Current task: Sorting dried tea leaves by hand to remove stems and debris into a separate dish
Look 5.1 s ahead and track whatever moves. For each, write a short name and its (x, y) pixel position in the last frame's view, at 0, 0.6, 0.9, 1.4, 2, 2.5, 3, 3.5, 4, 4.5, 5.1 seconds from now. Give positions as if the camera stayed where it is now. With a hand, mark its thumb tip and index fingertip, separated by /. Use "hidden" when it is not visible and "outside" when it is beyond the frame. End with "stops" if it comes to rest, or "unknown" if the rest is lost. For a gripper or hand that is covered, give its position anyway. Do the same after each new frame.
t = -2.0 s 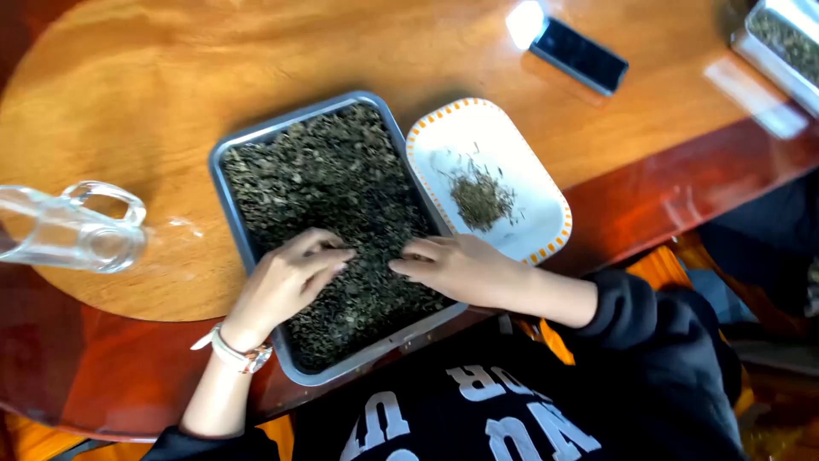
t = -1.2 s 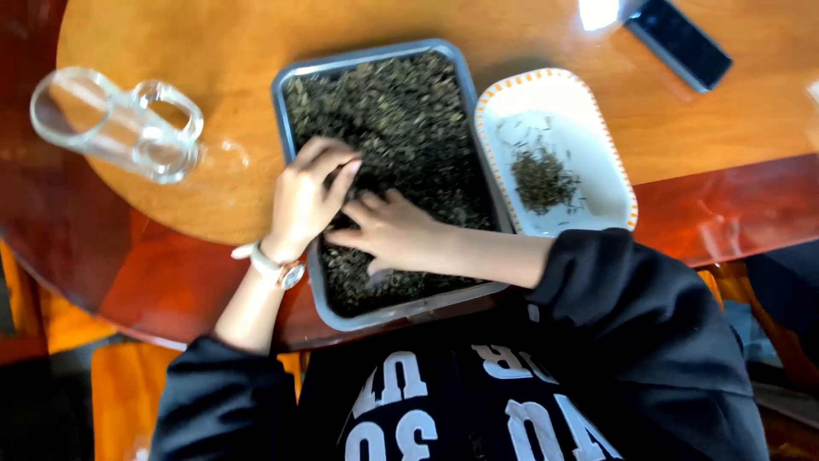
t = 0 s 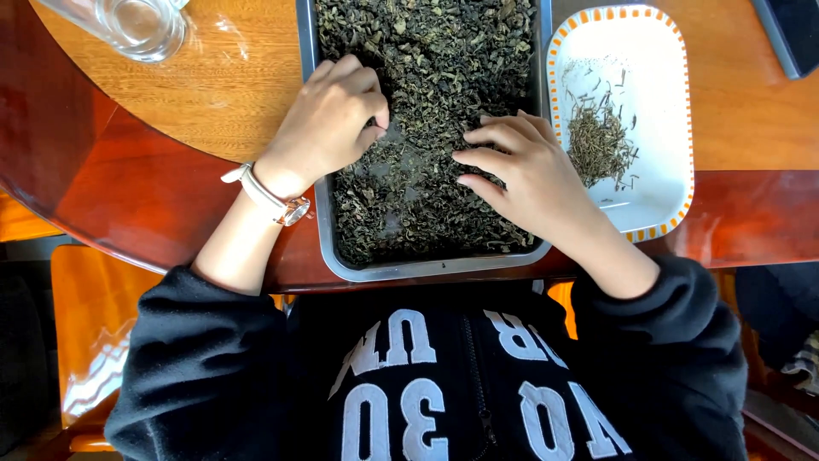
small tea stem: hidden hidden hidden hidden (411, 129) (417, 135) (410, 138) (476, 121) (657, 140) hidden hidden
clump of dried tea leaves: hidden hidden hidden hidden hidden hidden hidden hidden hidden (447, 191) (426, 191)
left hand: (376, 130)/(378, 127) (374, 104)/(368, 110) (371, 92)/(382, 92) (372, 100)/(374, 114) (409, 144)/(414, 142) (413, 149)/(397, 127) (412, 151)/(396, 136) (416, 152)/(424, 123) (387, 131)/(391, 137) (381, 205)/(404, 160) (396, 212)/(415, 174)
right hand: (460, 180)/(456, 159) (403, 158)/(398, 146) (402, 156)/(400, 151) (427, 119)/(427, 132) (426, 125)/(425, 132) (422, 130)/(424, 128) (421, 137)/(414, 139) (481, 117)/(478, 113) (655, 148)/(661, 135) (494, 209)/(498, 177) (440, 217)/(438, 160)

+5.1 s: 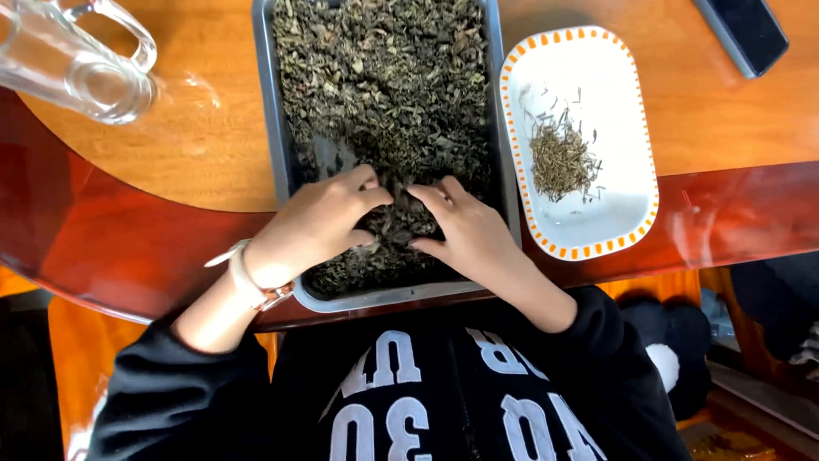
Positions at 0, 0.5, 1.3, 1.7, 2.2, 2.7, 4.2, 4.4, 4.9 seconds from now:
clump of dried tea leaves: (398, 220) (408, 177) (405, 191) hidden hidden hidden hidden hidden hidden
left hand: (370, 243)/(386, 204) (374, 181)/(383, 167) (377, 200)/(381, 204) (376, 192)/(375, 195) (381, 197)/(373, 200) (400, 217)/(405, 220) (411, 216)/(411, 221) (392, 189)/(387, 190) (301, 94)/(300, 90)
right hand: (416, 242)/(408, 189) (437, 192)/(434, 159) (429, 186)/(425, 181) (425, 187)/(424, 188) (410, 221)/(414, 211) (413, 224)/(416, 221) (424, 209)/(425, 211) (428, 200)/(432, 199) (431, 199)/(434, 199)

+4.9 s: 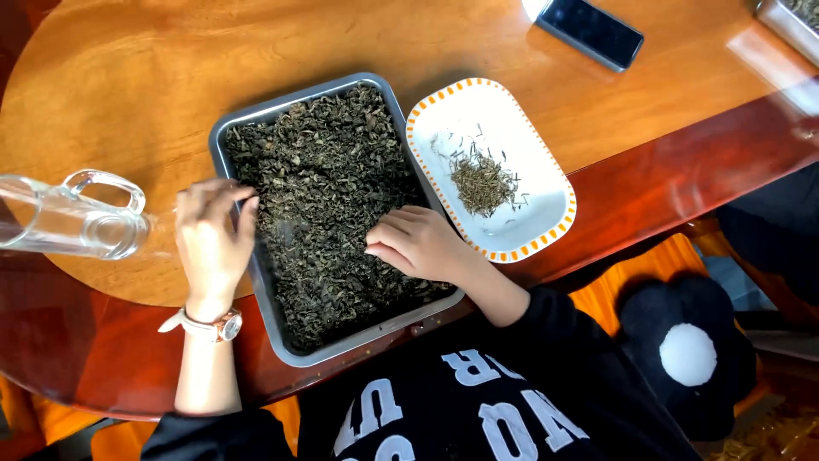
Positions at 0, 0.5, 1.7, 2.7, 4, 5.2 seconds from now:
left hand: (251, 198)/(250, 195) (244, 211)/(241, 199) (340, 280)/(334, 224) (339, 246)/(332, 233) (323, 252)/(326, 252) (333, 261)/(332, 259)
right hand: (366, 247)/(372, 246) (371, 240)/(378, 241) (415, 252)/(398, 210) (369, 215)/(365, 210) (375, 228)/(365, 234) (383, 217)/(379, 224)

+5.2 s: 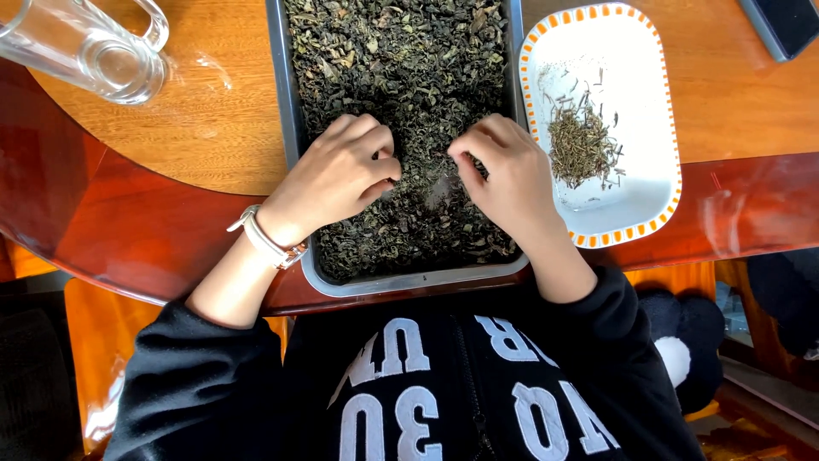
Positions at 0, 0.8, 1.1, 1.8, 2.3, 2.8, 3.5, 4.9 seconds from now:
small tea stem: hidden hidden hidden (393, 173) (396, 174) (397, 170) (399, 170) (407, 186)
left hand: (387, 183)/(389, 181) (387, 187)/(385, 181) (387, 172)/(382, 174) (382, 173)/(384, 155) (390, 179)/(394, 160) (387, 176)/(397, 162) stops
right hand: (463, 148)/(456, 156) (452, 176)/(458, 177) (446, 173)/(453, 176) (407, 182)/(410, 183) (430, 162)/(423, 165) (442, 152)/(433, 153) (438, 165)/(440, 166) (413, 182)/(415, 186)

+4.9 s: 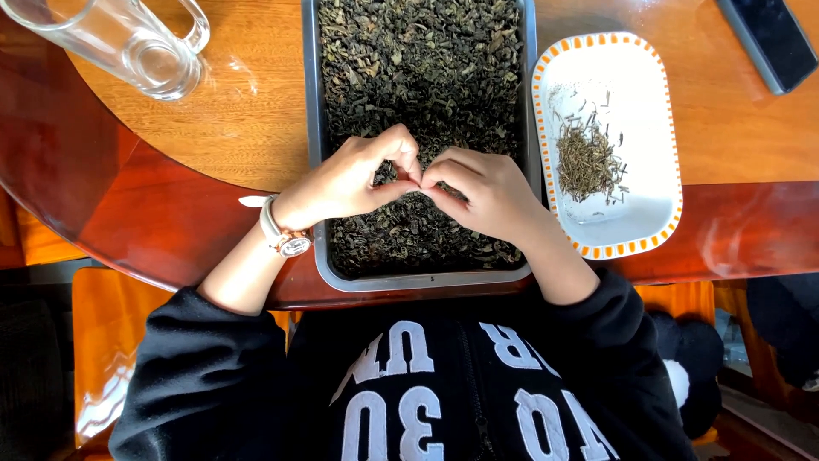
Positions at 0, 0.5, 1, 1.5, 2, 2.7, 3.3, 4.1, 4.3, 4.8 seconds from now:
small tea stem: (421, 187) (437, 185) (612, 162) hidden hidden hidden hidden hidden hidden hidden
left hand: (412, 188)/(415, 168) (407, 191)/(422, 183) (409, 223)/(411, 204) (387, 144)/(393, 151) (390, 157)/(401, 161) (388, 174)/(405, 175) (408, 233)/(420, 207) (409, 218)/(420, 218) (392, 184)/(411, 189) (391, 193)/(400, 185)
right hand: (427, 183)/(429, 187) (444, 178)/(446, 182) (626, 168)/(615, 161) (497, 178)/(495, 153) (443, 201)/(435, 187) (442, 239)/(424, 203) (468, 181)/(465, 171) (443, 237)/(449, 224) (450, 208)/(456, 206) (452, 201)/(453, 195)

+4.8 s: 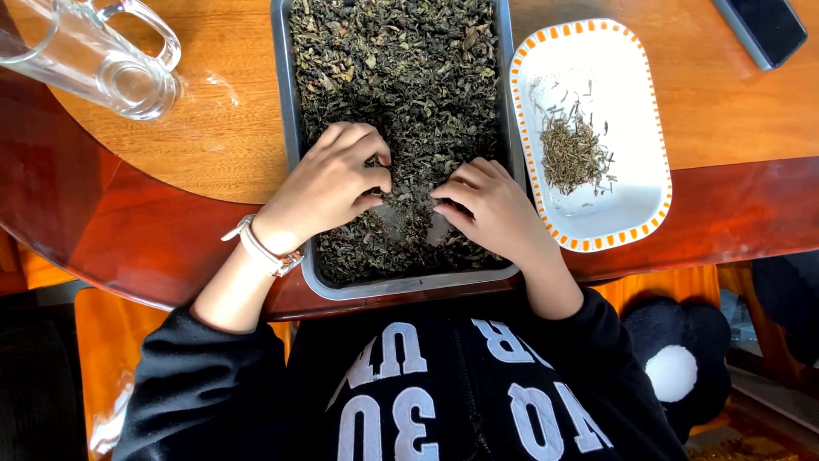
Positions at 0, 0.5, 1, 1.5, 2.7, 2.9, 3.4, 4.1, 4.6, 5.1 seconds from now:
left hand: (375, 201)/(383, 193) (377, 189)/(378, 191) (389, 199)/(387, 196) (378, 205)/(377, 199) (379, 177)/(381, 176) (381, 177)/(382, 174) (396, 217)/(401, 207) (387, 197)/(391, 195) (401, 209)/(401, 195) (391, 192)/(384, 187)
right hand: (437, 204)/(437, 198) (448, 185)/(447, 188) (432, 206)/(435, 205) (435, 195)/(445, 202) (480, 266)/(467, 212) (460, 257)/(438, 209) (444, 196)/(436, 178) (455, 220)/(454, 221) (461, 190)/(457, 196) (443, 202)/(446, 206)

